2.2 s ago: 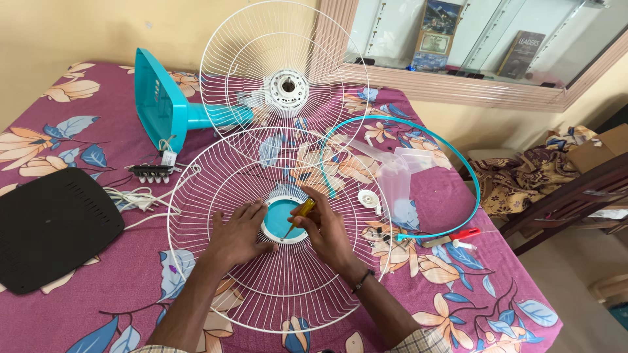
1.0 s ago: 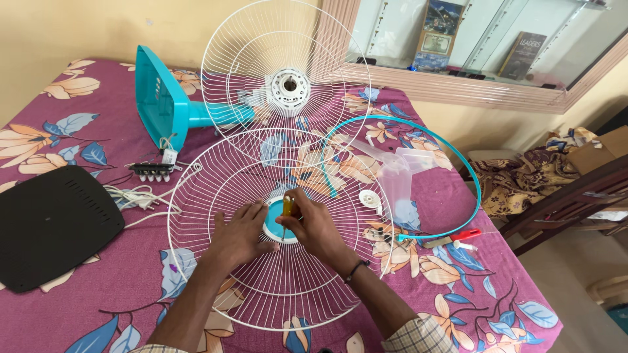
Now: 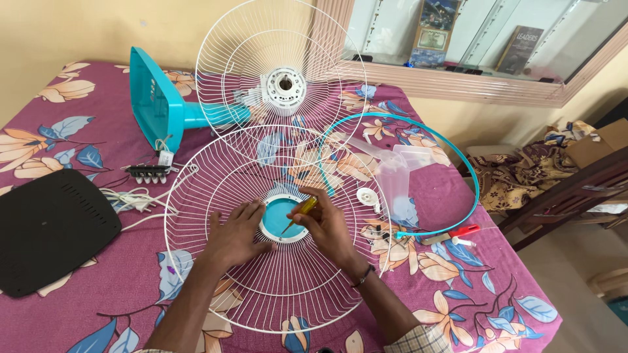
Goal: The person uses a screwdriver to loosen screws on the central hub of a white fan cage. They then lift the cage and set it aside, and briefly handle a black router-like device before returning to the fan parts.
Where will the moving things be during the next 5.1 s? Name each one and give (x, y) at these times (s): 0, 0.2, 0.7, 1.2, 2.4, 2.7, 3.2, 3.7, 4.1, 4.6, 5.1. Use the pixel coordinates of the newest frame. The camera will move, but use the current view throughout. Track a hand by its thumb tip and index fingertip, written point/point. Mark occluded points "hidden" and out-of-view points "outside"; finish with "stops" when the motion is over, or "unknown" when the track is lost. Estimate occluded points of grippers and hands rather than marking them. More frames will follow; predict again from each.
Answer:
yellow-handled screwdriver: (303, 210) (301, 210) (298, 212) (298, 211) (282, 211) (280, 214) (297, 208) (303, 210) (301, 209) stops
right hand: (299, 214)/(300, 190) (298, 216)/(297, 187) (295, 218)/(293, 190) (292, 216)/(292, 191) (275, 219)/(277, 204) (273, 222)/(278, 207) (289, 210)/(298, 197) (299, 213)/(301, 191) (297, 214)/(299, 197) (290, 219)/(290, 201) (291, 219)/(294, 198)

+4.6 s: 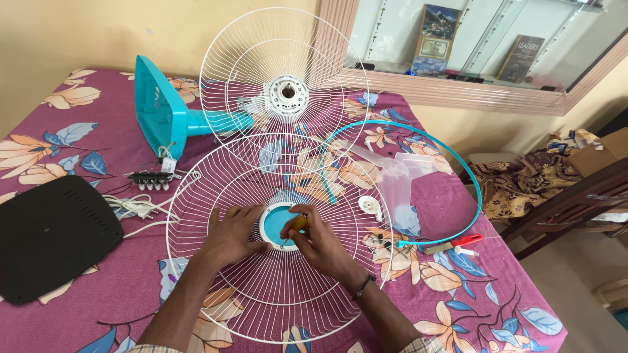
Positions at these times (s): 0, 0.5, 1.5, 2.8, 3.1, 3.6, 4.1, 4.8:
yellow-handled screwdriver: (297, 225) (300, 224) (293, 222) (276, 223) (281, 222) (300, 218) (299, 220) (289, 222)
left hand: (273, 252)/(263, 205) (272, 252)/(263, 207) (272, 251)/(266, 233) (268, 256)/(262, 209) stops
right hand: (292, 231)/(291, 213) (293, 230)/(295, 210) (288, 228)/(286, 204) (267, 232)/(269, 214) (271, 228)/(280, 214) (290, 220)/(300, 205) (291, 225)/(295, 200) (283, 228)/(283, 217)

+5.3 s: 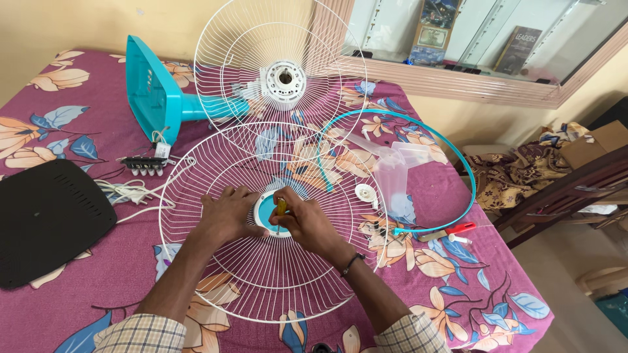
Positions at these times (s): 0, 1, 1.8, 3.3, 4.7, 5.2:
yellow-handled screwdriver: (281, 209) (311, 198) (302, 206) (282, 208) (299, 204) (292, 204)
left hand: (267, 243)/(259, 198) (272, 241)/(262, 197) (277, 246)/(264, 195) (273, 243)/(265, 230) stops
right hand: (278, 216)/(273, 200) (305, 199)/(313, 187) (297, 212)/(301, 186) (273, 212)/(280, 199) (295, 210)/(295, 183) (287, 211)/(286, 192)

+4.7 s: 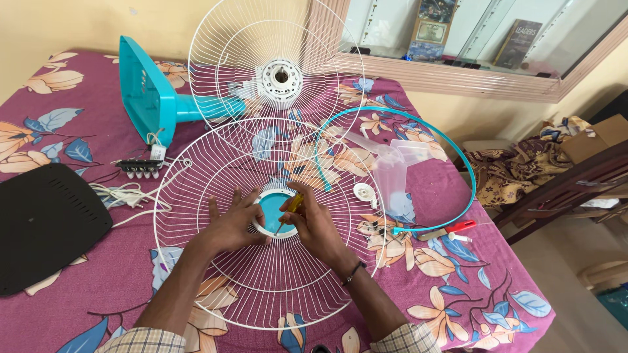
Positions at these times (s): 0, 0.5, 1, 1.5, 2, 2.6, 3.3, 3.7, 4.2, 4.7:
yellow-handled screwdriver: (292, 206) (285, 206) (276, 210) (287, 204) (283, 209) (284, 208) (280, 205) (277, 208) stops
right hand: (289, 212)/(289, 185) (281, 213)/(279, 195) (268, 219)/(272, 202) (276, 212)/(286, 194) (273, 219)/(275, 192) (273, 216)/(281, 196) (271, 215)/(270, 188) (274, 218)/(265, 197) (273, 216)/(271, 199) (270, 217)/(273, 200)

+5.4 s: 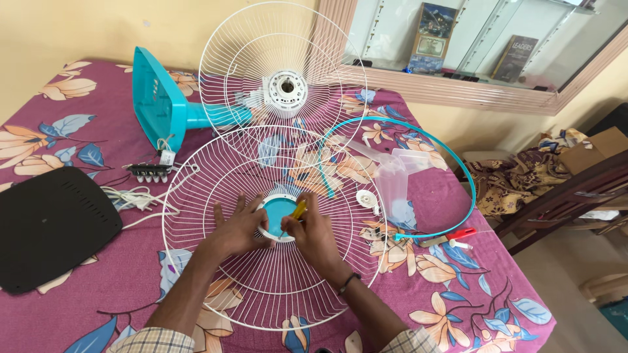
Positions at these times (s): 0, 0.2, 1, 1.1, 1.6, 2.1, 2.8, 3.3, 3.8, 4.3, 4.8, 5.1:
yellow-handled screwdriver: (297, 213) (316, 201) (341, 225) (342, 224) (344, 175) (346, 189) (336, 196) (334, 196) (333, 194) (318, 195) (325, 196) (330, 192)
left hand: (274, 247)/(264, 233) (274, 249)/(264, 233) (269, 249)/(267, 231) (266, 249)/(268, 226) (299, 209)/(295, 181) (280, 198)/(286, 187) (278, 198)/(287, 189) (305, 228)/(296, 191) (306, 241)/(299, 196) stops
right hand: (287, 215)/(297, 199) (311, 200)/(322, 184) (335, 226)/(341, 215) (336, 221)/(340, 213) (332, 177)/(345, 160) (335, 190)/(347, 180) (326, 198)/(336, 186) (324, 202)/(334, 184) (325, 200)/(334, 184) (311, 200)/(318, 181) (314, 201)/(324, 182) (323, 195)/(331, 177)

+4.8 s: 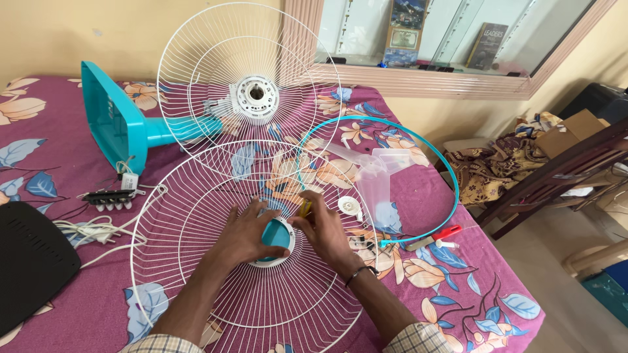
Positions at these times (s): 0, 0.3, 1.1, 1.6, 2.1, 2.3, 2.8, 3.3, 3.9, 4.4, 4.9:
yellow-handled screwdriver: (304, 210) (309, 206) (308, 206) (306, 209) (305, 209) (304, 208) (302, 210) (302, 213) (316, 202) (308, 206) (302, 205)
right hand: (293, 217)/(303, 195) (302, 209)/(309, 189) (302, 212)/(308, 191) (300, 215)/(305, 193) (300, 214)/(303, 194) (299, 215)/(302, 195) (294, 219)/(298, 196) (292, 221)/(308, 208) (312, 208)/(318, 185) (307, 214)/(308, 192) (298, 212)/(299, 184)

